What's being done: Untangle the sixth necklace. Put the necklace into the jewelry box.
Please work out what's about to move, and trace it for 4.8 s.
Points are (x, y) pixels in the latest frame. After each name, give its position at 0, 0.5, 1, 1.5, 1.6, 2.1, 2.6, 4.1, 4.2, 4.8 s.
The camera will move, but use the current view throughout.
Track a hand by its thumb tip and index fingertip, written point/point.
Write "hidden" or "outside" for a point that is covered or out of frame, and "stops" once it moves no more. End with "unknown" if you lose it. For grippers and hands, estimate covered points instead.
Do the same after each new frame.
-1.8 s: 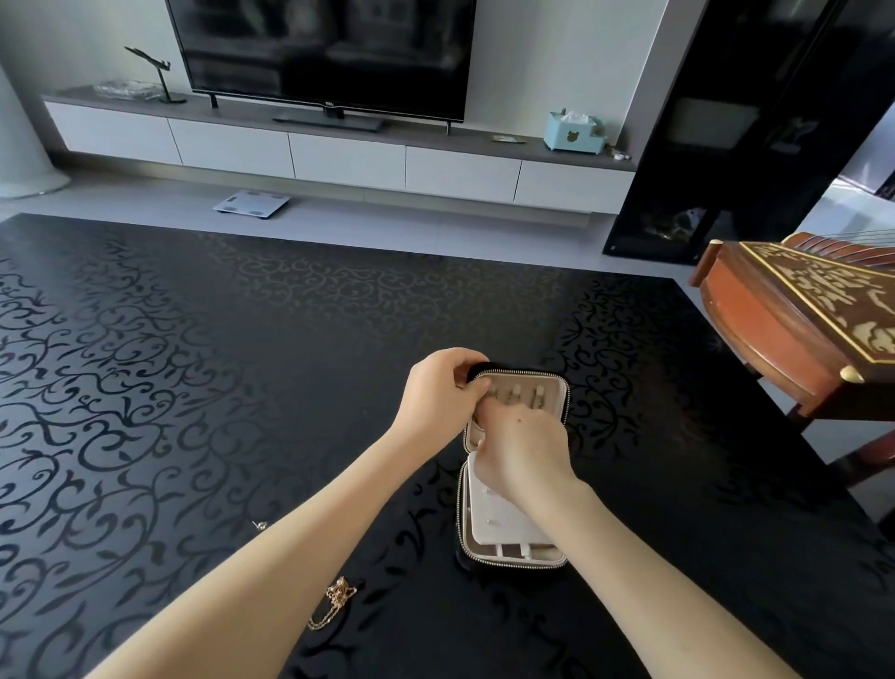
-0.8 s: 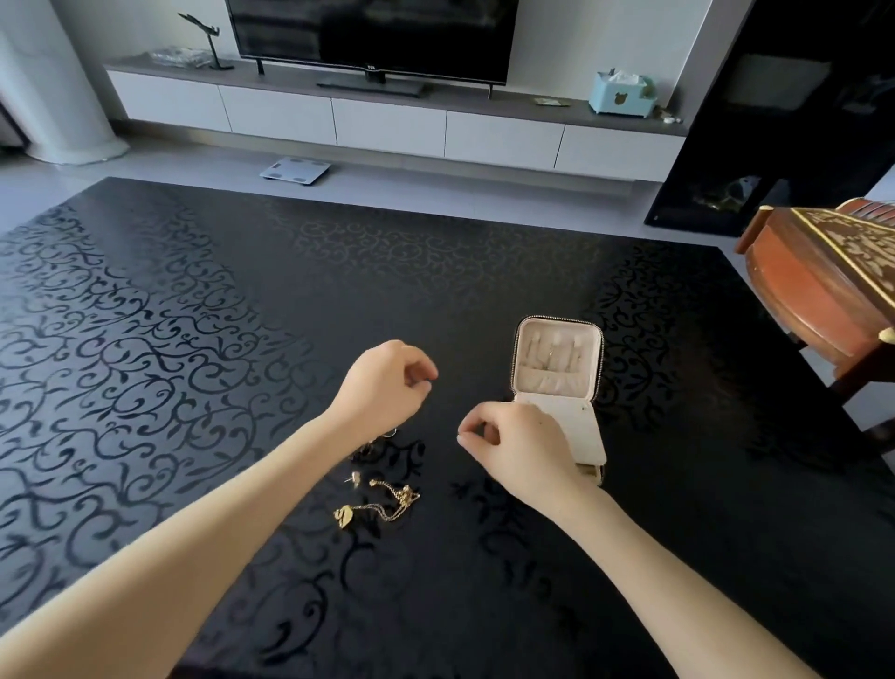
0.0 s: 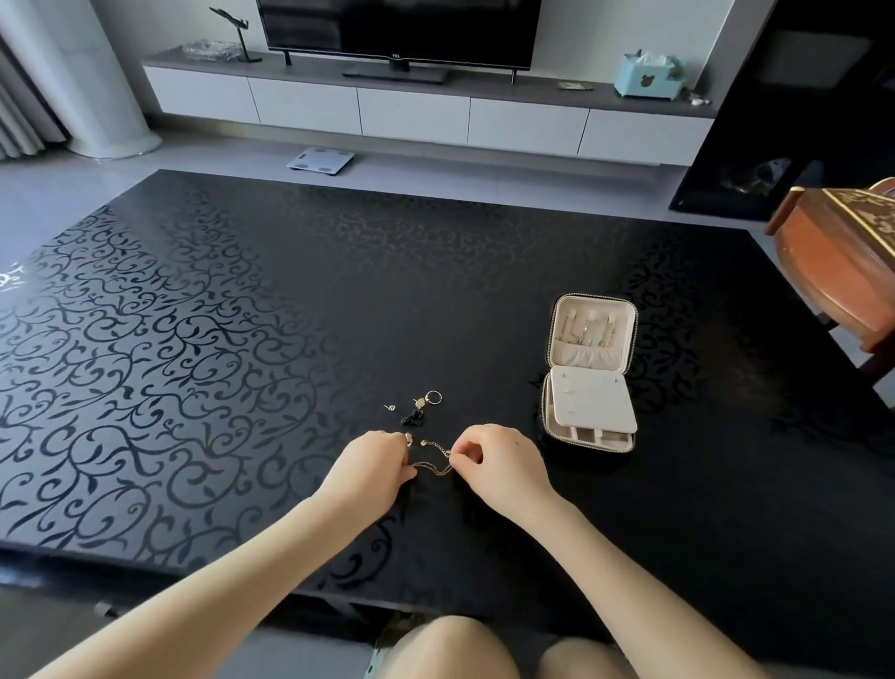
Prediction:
gold chain necklace with pendant: (432, 461) (461, 448) (512, 437) (519, 355) (541, 350) (617, 293) (678, 289) (612, 266) (615, 266) (615, 278)
left hand: (417, 453)/(401, 457) (447, 411)/(470, 414) (503, 359)/(521, 361) (436, 307)/(449, 292) (440, 322)/(452, 306) (533, 365)/(540, 357) (542, 361)/(554, 349) (563, 359)/(566, 356) stops
right hand: (453, 447)/(450, 452) (469, 426)/(446, 414) (518, 372)/(511, 399) (651, 400)/(643, 422) (684, 374)/(664, 387) (689, 214)/(674, 218) (682, 193)/(670, 204) (632, 179)/(622, 186) (639, 166)/(628, 174) (634, 205)/(623, 215)

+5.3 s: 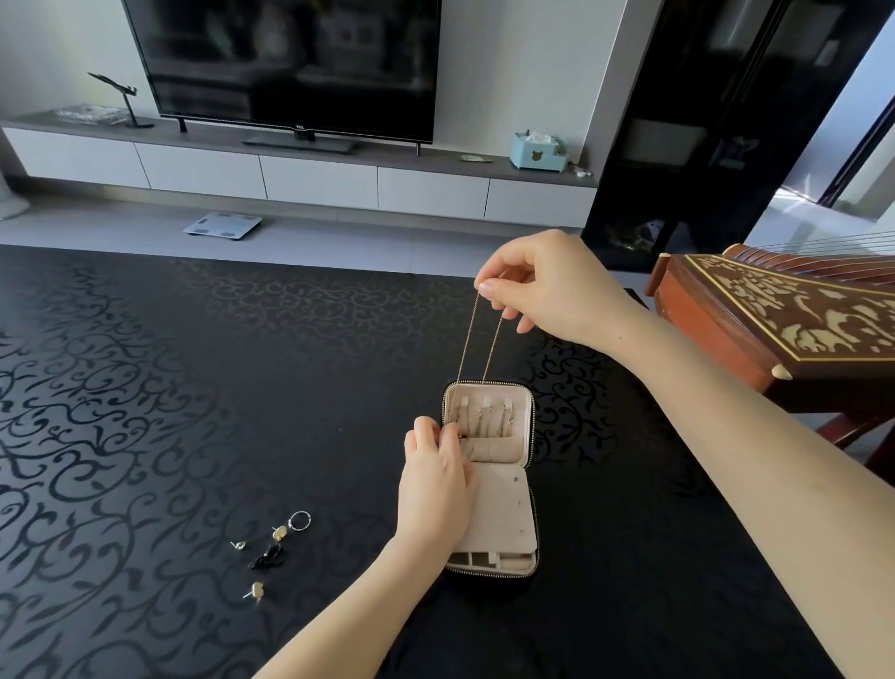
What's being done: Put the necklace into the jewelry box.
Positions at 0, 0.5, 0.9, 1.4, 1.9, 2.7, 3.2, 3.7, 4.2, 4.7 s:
gold chain necklace with pendant: (477, 361) (480, 361) (492, 356) (490, 357) (506, 346) (500, 352) (489, 360) stops
left hand: (457, 464)/(454, 443) (444, 460)/(447, 452) (456, 454)/(456, 450) (463, 430)/(469, 429) (439, 456)/(448, 447) (466, 462)/(461, 449) (466, 463)/(463, 452) (466, 462)/(463, 458) (465, 459)/(470, 437) (461, 465)/(464, 428)
right hand: (484, 279)/(475, 289) (485, 281)/(476, 291) (494, 276)/(484, 283) (498, 271)/(488, 278) (516, 232)/(506, 239) (505, 243)/(496, 251) (490, 267)/(480, 275) stops

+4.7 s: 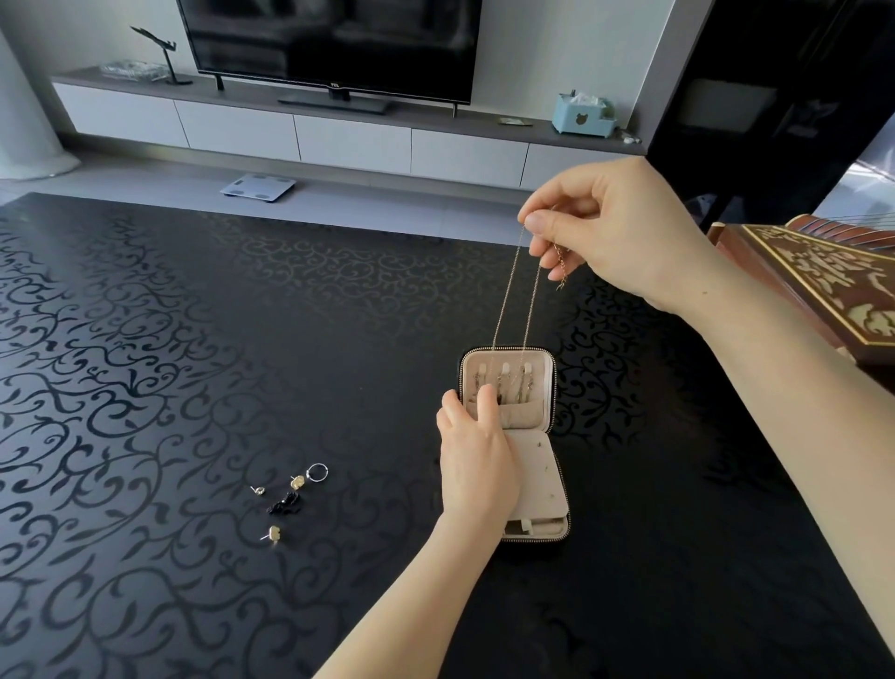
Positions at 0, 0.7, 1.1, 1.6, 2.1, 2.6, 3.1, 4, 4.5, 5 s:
gold chain necklace with pendant: (516, 319) (523, 324) (524, 333) (518, 345) (492, 344) (494, 340) (494, 343) (484, 373) stops
left hand: (480, 432)/(485, 395) (476, 438)/(494, 399) (474, 435)/(491, 413) (479, 426)/(495, 405) (483, 398)/(457, 373) (489, 400)/(476, 344) (484, 399)/(477, 352) (476, 377)/(480, 349) (480, 374)/(480, 347) (473, 365)/(480, 350)
right hand: (527, 215)/(516, 222) (531, 218)/(520, 226) (529, 226)/(518, 235) (520, 265)/(510, 271) (491, 295)/(482, 304) (491, 285)/(482, 289) (492, 291)/(482, 294) (503, 374)/(499, 359) (475, 355)/(489, 357) (482, 354)/(485, 351)

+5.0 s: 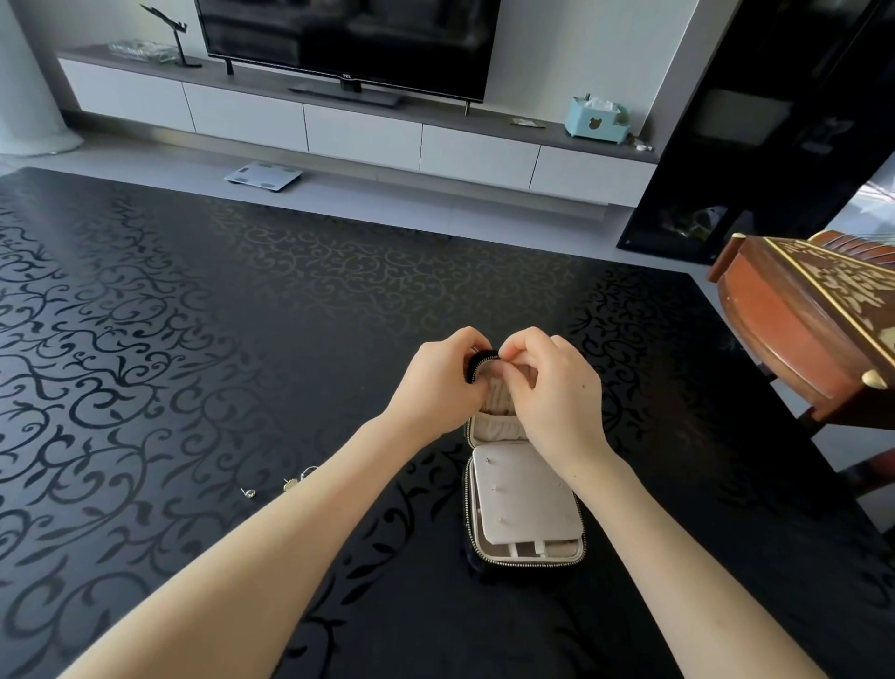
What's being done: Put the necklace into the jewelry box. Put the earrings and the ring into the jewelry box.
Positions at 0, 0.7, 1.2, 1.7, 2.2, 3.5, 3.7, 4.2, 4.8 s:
black zippered jewelry box with beige lining: (522, 458) (525, 456) (528, 459) (534, 480) (486, 576) (376, 669) stops
gold chain necklace with pendant: (495, 385) (496, 389) (484, 416) (484, 416) (484, 416) hidden hidden hidden hidden
silver ring: (309, 473) (309, 473) (309, 473) (309, 473) (309, 473) (308, 478) (309, 480) (485, 515) hidden
black earring: (277, 509) (277, 509) (277, 509) (277, 509) (277, 509) (274, 496) (268, 482) (444, 515) (405, 599)
left hand: (484, 370)/(492, 354) (479, 379)/(486, 358) (483, 409)/(483, 345) (413, 481)/(436, 463) (375, 540)/(415, 524) (268, 493)/(268, 495) (253, 474)/(257, 480) (428, 521)/(432, 511) (393, 583)/(412, 576)
right hand: (494, 359)/(497, 356) (499, 356)/(520, 371) (526, 404)/(521, 408) (520, 533)/(532, 471) (514, 594)/(519, 571) (322, 479)/(319, 458) (334, 480)/(326, 462) (474, 521)/(480, 525) (455, 550)/(457, 576)

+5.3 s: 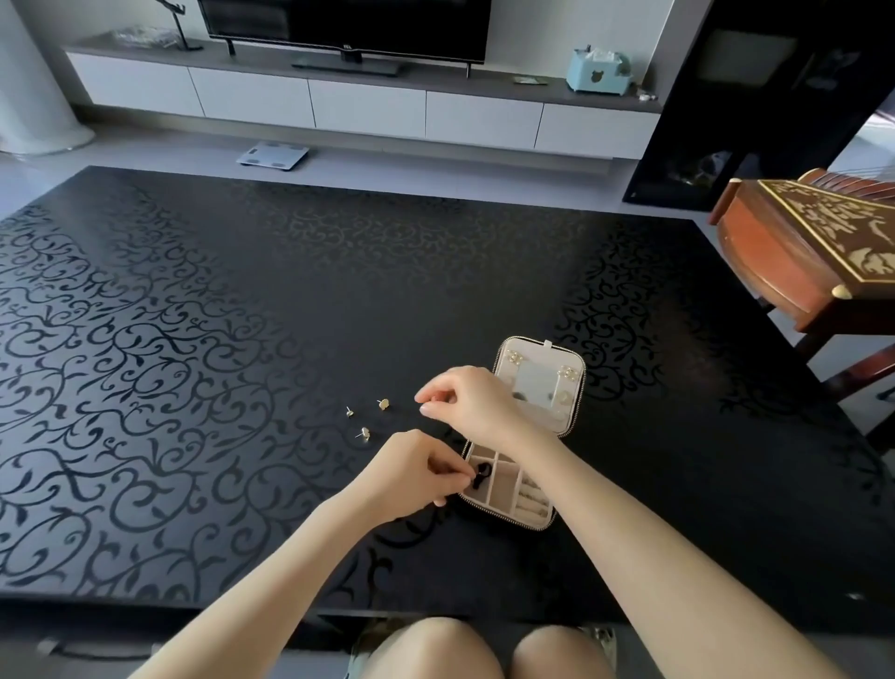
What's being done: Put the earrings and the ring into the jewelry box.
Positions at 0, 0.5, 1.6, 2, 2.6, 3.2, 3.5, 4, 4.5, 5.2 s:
gold stud earring: (383, 403) (383, 403) (526, 467) (530, 482) (528, 492) stops
gold stud earring: (364, 434) (364, 434) (364, 434) (364, 434) (364, 434) (364, 434) (367, 434) (510, 448) (521, 484) (526, 490)
left hand: (466, 471)/(474, 474) (452, 473)/(466, 476) (451, 490)/(465, 488) (461, 490)/(472, 491) (465, 490)/(472, 489) (467, 494)/(473, 489) (466, 493)/(472, 486) (464, 494)/(470, 488) (466, 495)/(472, 491) (462, 481)/(465, 479)
right hand: (423, 403)/(413, 398) (393, 398)/(390, 399) (533, 472)/(527, 475) (533, 487)/(527, 484) (524, 498)/(536, 486) (365, 428)/(358, 412) (364, 434)/(367, 434) (506, 456)/(508, 458) (521, 491)/(520, 494) (516, 496)/(535, 497)

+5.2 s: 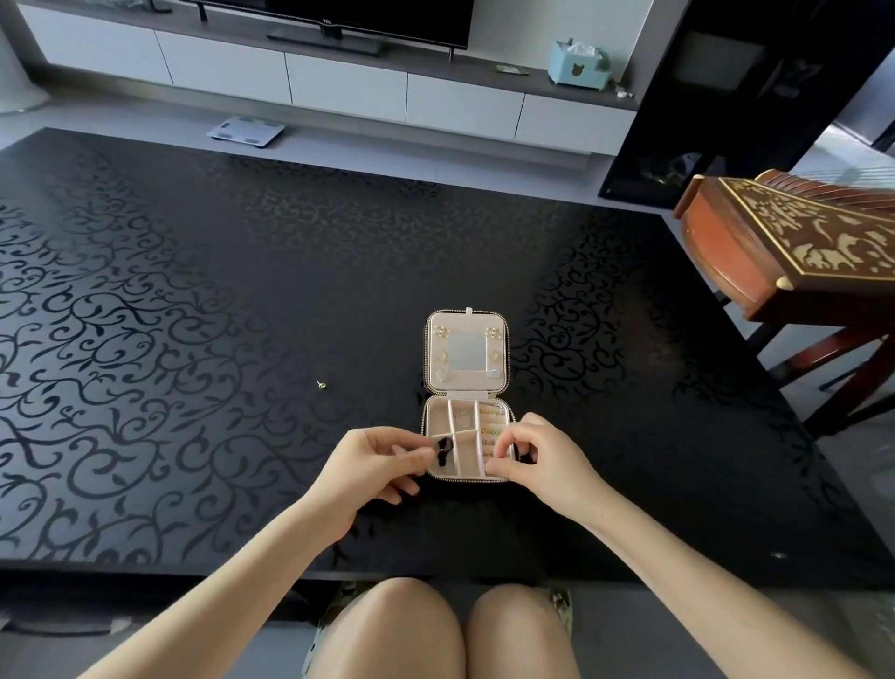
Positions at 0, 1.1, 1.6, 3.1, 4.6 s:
black zippered jewelry box with beige lining: (467, 396) (467, 396) (467, 396) (467, 396) (479, 414)
small silver stud earring: (322, 384) (493, 415) (492, 410) (498, 418) hidden
left hand: (430, 451)/(432, 449) (490, 411)/(495, 412) (489, 404)/(481, 404) (457, 470)/(458, 448) (455, 337)/(461, 333)
right hand: (481, 466)/(499, 467) (497, 464)/(512, 454) (497, 463)/(508, 450) (502, 425)/(502, 430) (511, 331)/(507, 311)

